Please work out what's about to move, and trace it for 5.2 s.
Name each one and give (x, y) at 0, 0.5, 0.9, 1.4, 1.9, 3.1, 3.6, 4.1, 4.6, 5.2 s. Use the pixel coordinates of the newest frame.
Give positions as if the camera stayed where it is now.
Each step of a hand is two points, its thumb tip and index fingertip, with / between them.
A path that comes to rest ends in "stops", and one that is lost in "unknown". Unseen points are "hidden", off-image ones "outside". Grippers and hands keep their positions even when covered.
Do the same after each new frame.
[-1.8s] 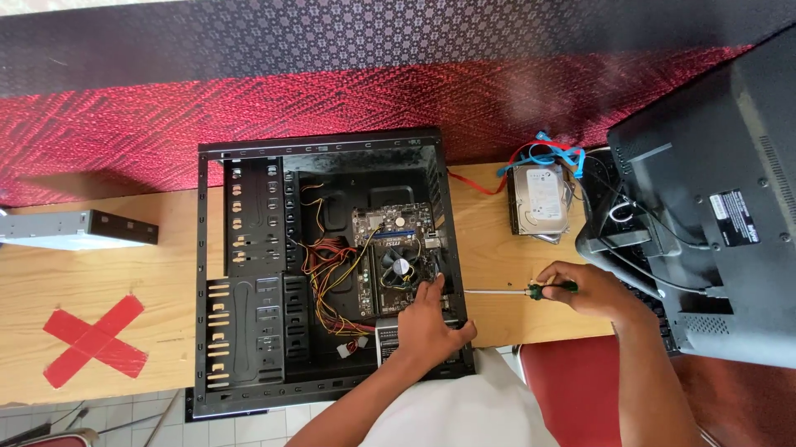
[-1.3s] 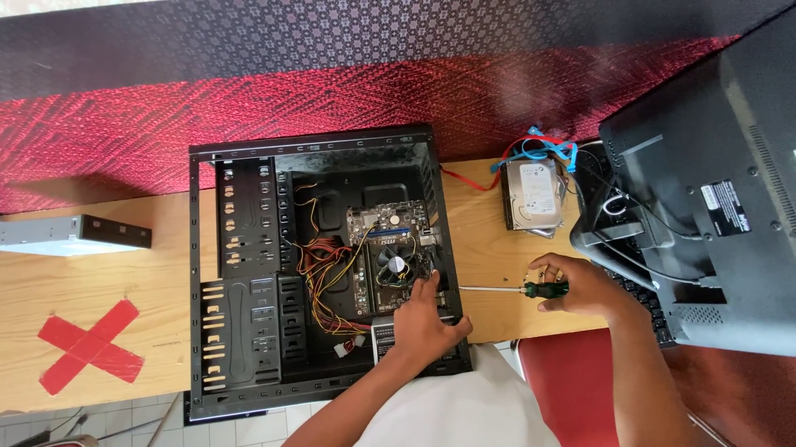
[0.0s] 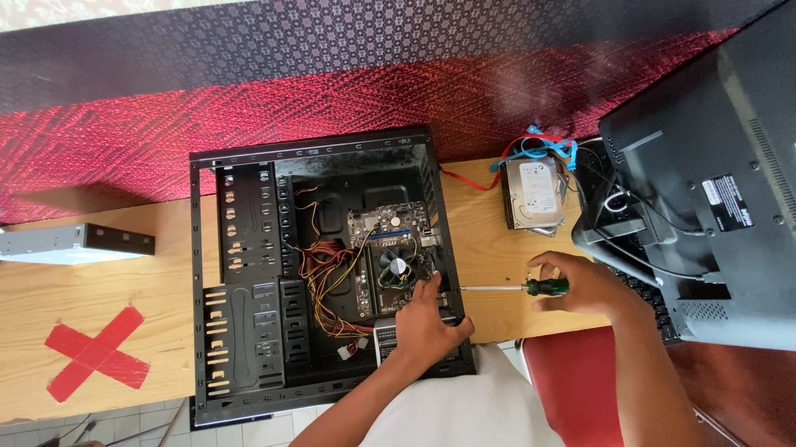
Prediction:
right hand: (539, 310)/(532, 271) (540, 305)/(534, 271) (540, 284)/(536, 279) (528, 303)/(529, 277) (540, 307)/(532, 275) (540, 313)/(531, 278) (538, 305)/(534, 280) (541, 292)/(534, 292) (535, 301)/(528, 262) (541, 288)/(535, 271)

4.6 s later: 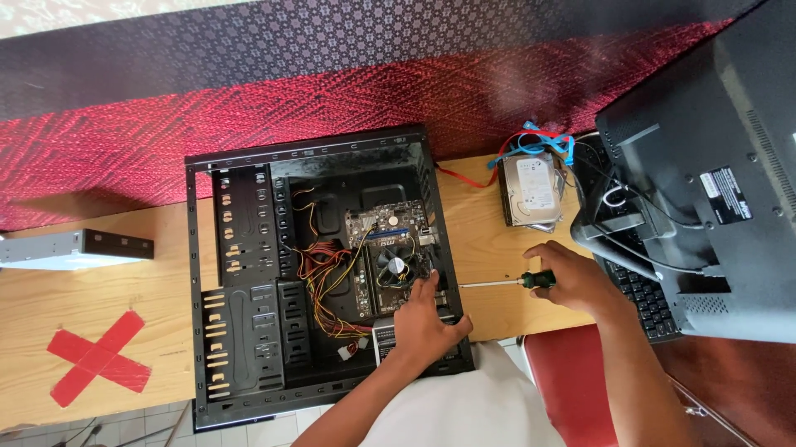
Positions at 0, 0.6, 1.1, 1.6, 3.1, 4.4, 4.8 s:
right hand: (534, 297)/(526, 258) (539, 284)/(533, 268) (537, 311)/(528, 269) (537, 295)/(531, 271) (535, 321)/(529, 281) (531, 303)/(528, 273) (539, 296)/(538, 271)

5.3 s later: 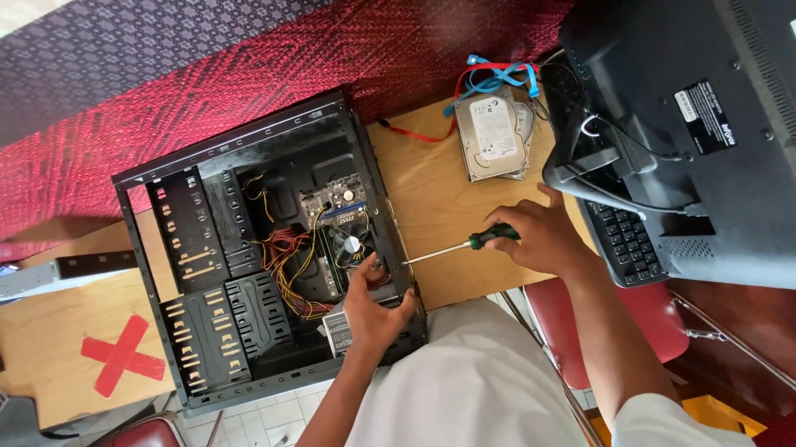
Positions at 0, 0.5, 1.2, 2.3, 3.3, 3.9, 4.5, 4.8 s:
green-handled screwdriver: (470, 243) (470, 258) (472, 250) (471, 256) (469, 248) (490, 243) (467, 280) (479, 266)
left hand: (408, 292)/(372, 254) (409, 292)/(373, 257) (409, 292)/(374, 261) (407, 291)/(379, 265) (407, 291)/(379, 267) (409, 290)/(378, 262) (400, 264)/(371, 247) (401, 266)/(371, 245)
right hand: (489, 243)/(490, 225) (500, 278)/(490, 240) (504, 256)/(501, 233) (496, 274)/(490, 241) (490, 245)/(492, 229) (516, 237)/(511, 235) (482, 296)/(483, 283) (491, 284)/(495, 272)

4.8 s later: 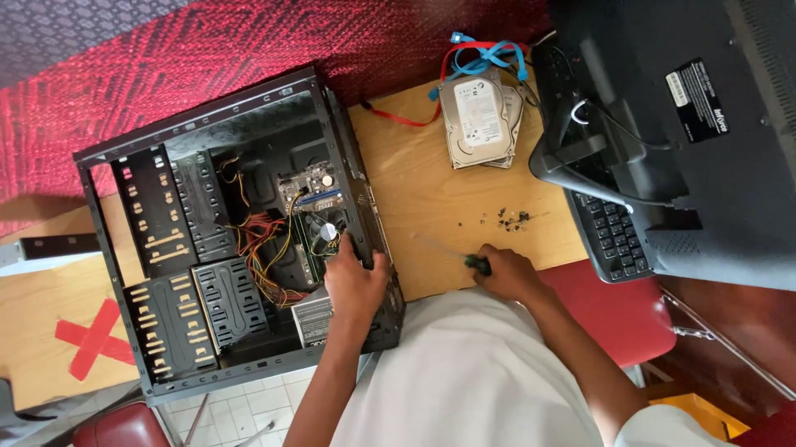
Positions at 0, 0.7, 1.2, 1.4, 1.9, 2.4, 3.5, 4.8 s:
green-handled screwdriver: (463, 257) (524, 193) (554, 192) (569, 192) (544, 189) (465, 246) (385, 333) (419, 349)
small metal screw: hidden hidden hidden hidden hidden hidden (324, 306) (341, 331)
left hand: (378, 256)/(349, 233) (377, 255)/(350, 229) (378, 254)/(349, 229) (379, 254)/(349, 229) (378, 255)/(350, 230) (389, 310)/(371, 269) (316, 307)/(328, 297) (339, 335)/(340, 317)
right hand: (474, 277)/(480, 264) (520, 210)/(528, 213) (539, 215)/(550, 210) (543, 221)/(550, 216) (526, 216)/(536, 213) (435, 287)/(448, 276) (388, 351)/(394, 329) (426, 374)/(430, 346)

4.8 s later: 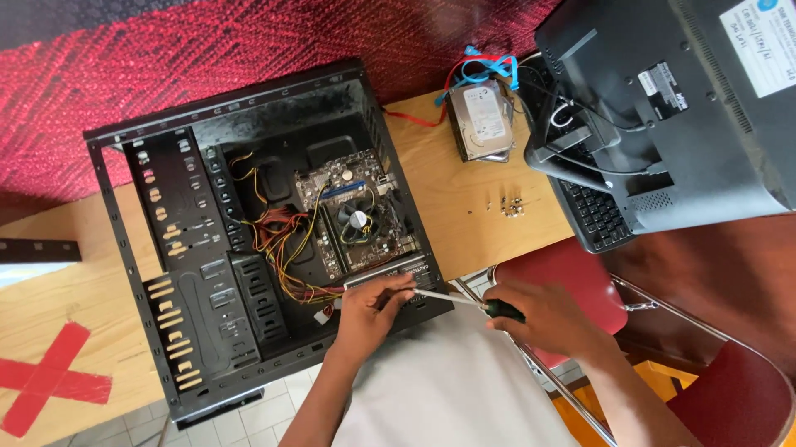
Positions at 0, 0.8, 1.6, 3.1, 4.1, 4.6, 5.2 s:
green-handled screwdriver: (478, 304) (485, 280) (461, 207) (451, 195) (447, 181) (456, 178) (455, 176)
small metal screw: (412, 289) (433, 266) hidden hidden hidden hidden hidden
left hand: (409, 294)/(411, 276) (419, 270)/(429, 267) (397, 194)/(394, 199) (396, 198)/(395, 189) (403, 208)/(372, 193) (428, 214)/(381, 194) (438, 218)/(385, 194)
right hand: (490, 324)/(486, 301) (497, 296)/(490, 270) (469, 219)/(469, 204) (459, 204)/(458, 192) (453, 187)/(440, 177) (468, 181)/(459, 163) (469, 195)/(456, 166)

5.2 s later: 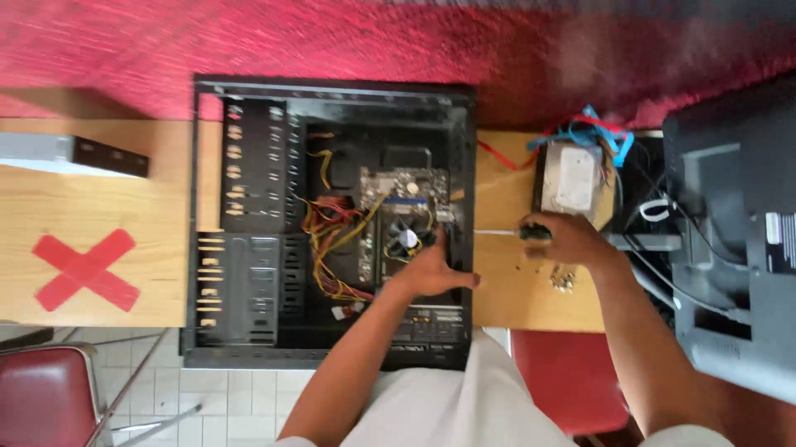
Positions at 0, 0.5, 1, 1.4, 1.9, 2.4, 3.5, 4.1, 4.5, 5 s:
right hand: (523, 258)/(522, 222) (533, 246)/(532, 225) (530, 237)/(528, 228) (538, 245)/(536, 223) (537, 241)/(527, 227) (538, 253)/(538, 228) (532, 250)/(536, 227) (535, 247)/(528, 235) (532, 246)/(532, 220) (533, 242)/(529, 219)

